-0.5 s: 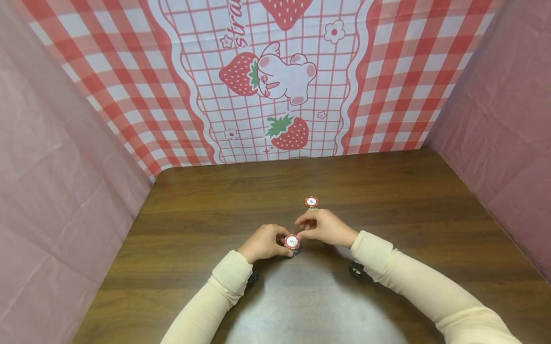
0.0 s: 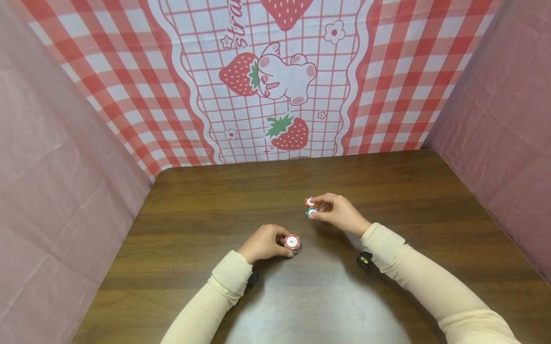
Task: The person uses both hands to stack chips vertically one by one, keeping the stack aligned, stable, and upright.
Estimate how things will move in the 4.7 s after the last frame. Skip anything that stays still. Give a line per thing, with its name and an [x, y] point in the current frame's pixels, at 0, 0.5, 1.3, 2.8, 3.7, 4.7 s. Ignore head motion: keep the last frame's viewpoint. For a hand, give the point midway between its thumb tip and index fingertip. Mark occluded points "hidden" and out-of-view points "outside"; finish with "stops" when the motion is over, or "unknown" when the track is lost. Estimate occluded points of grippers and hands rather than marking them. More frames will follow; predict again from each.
green and white poker chip: [312, 213] [312, 213] [312, 214] [314, 209] [314, 214] [301, 230]
right hand: [315, 209] [320, 207] [319, 214] [320, 211] [320, 214] [307, 230]

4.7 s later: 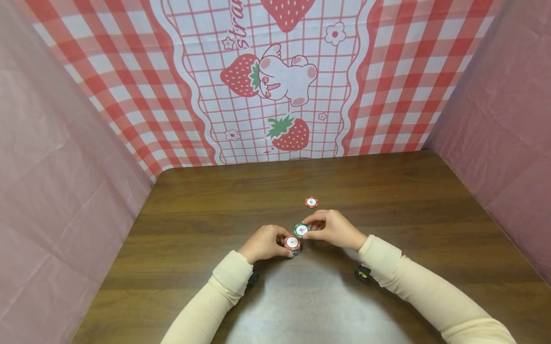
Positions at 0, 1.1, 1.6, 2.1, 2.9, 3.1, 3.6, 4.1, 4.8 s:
green and white poker chip: [301, 230] [291, 240] stops
right hand: [308, 231] [295, 240] [297, 241] [298, 242] [303, 215] [307, 207] [317, 194] [317, 194] [315, 201]

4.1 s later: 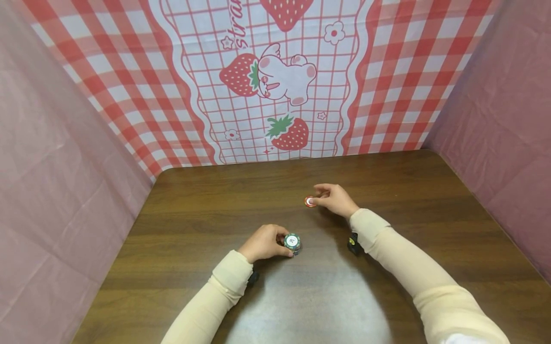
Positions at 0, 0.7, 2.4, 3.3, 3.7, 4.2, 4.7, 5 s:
orange-red and white poker chip: [310, 202] [310, 201] [312, 202] [311, 203] [305, 209] [297, 225] [292, 235] [292, 237]
right hand: [317, 194] [315, 200] [317, 203] [316, 203] [312, 210] [303, 226] [298, 234] [297, 236]

